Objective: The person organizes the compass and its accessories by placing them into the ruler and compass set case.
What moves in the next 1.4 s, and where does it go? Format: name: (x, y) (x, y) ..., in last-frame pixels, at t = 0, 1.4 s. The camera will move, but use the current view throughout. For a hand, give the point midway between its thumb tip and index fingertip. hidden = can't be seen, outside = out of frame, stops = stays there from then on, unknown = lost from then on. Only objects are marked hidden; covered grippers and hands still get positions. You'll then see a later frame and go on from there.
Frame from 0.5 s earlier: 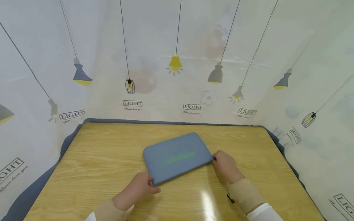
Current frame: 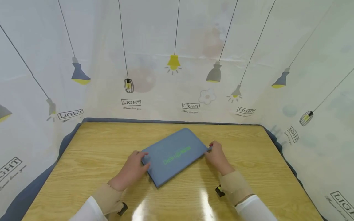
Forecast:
blue zippered case with green lettering: (173, 156) (181, 164)
left hand: (151, 158) (162, 178)
right hand: (206, 147) (195, 152)

